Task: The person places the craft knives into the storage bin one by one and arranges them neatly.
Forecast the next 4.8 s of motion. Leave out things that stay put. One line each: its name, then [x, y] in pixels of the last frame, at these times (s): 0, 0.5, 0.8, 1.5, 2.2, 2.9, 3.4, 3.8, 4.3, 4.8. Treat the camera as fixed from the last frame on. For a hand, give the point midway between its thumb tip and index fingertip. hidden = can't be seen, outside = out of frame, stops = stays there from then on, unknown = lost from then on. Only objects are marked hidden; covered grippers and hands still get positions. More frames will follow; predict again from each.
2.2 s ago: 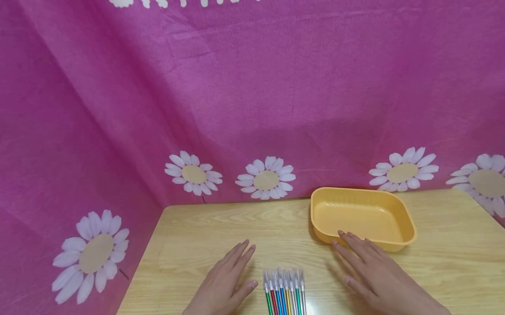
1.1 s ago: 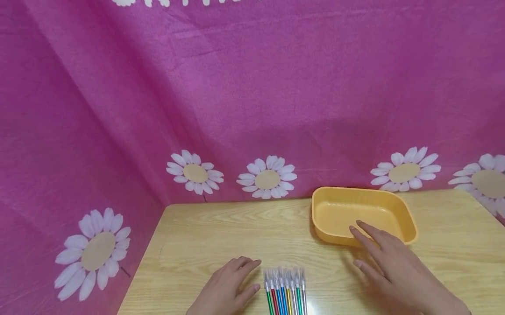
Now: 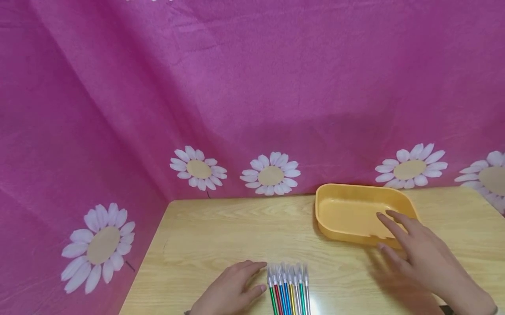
green craft knife: [272, 295] [272, 295] [272, 295] [272, 295] [273, 295] [253, 293] [251, 292] [251, 293] [252, 286] [255, 270]
left hand: [270, 271] [271, 268] [272, 267] [274, 267] [274, 271] [267, 275] [261, 278] [260, 274] [263, 267] [268, 248]
right hand: [373, 226] [385, 221] [393, 219] [403, 218] [406, 219] [405, 220] [405, 219] [405, 220] [404, 219] [400, 221]

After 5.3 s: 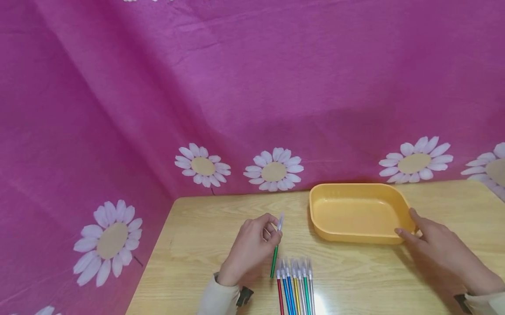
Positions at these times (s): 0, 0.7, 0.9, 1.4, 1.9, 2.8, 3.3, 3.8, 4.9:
green craft knife: [276, 248] [302, 224] [311, 217] [322, 205] [325, 201] [330, 210] [331, 215] [329, 216] [325, 222]
left hand: [282, 227] [302, 206] [308, 199] [320, 189] [322, 187] [329, 197] [330, 202] [326, 204] [323, 207]
right hand: [400, 216] [400, 216] [398, 216] [397, 217] [396, 218] [396, 218] [396, 217] [395, 218] [389, 220]

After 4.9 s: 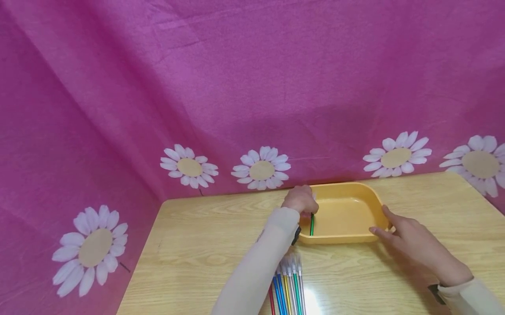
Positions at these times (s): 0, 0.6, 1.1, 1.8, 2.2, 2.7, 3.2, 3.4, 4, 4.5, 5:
left hand: [311, 204] [312, 203] [311, 190] [292, 203] [285, 210] [276, 227] [272, 242] [269, 247] [266, 264] [268, 270] [268, 272]

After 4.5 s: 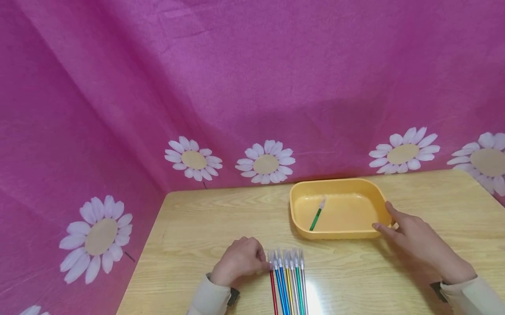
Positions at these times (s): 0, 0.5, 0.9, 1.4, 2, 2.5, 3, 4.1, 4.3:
red craft knife: [273, 283] [273, 284] [264, 281] [248, 267] [247, 267] [250, 260] [252, 253] [268, 221] [272, 215]
left hand: [270, 263] [270, 266] [266, 262] [258, 255] [255, 256] [259, 250] [261, 241] [276, 209] [279, 205]

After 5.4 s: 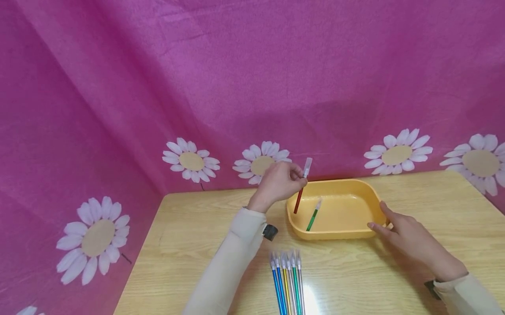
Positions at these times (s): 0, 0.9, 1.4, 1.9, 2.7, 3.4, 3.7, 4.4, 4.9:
red craft knife: [302, 186] [332, 188] [335, 187] [336, 191] [330, 203] [321, 214] stops
left hand: [305, 179] [330, 179] [335, 182] [335, 186] [331, 193] [321, 205] [324, 203] [324, 187] [311, 195]

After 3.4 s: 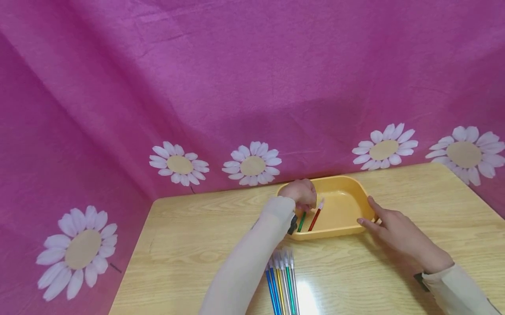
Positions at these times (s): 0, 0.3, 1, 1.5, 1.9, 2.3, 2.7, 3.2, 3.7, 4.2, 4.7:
left hand: [312, 203] [315, 200] [314, 185] [301, 193] [292, 203] [282, 212] [278, 219] [274, 230] [268, 247] [261, 257] [260, 259]

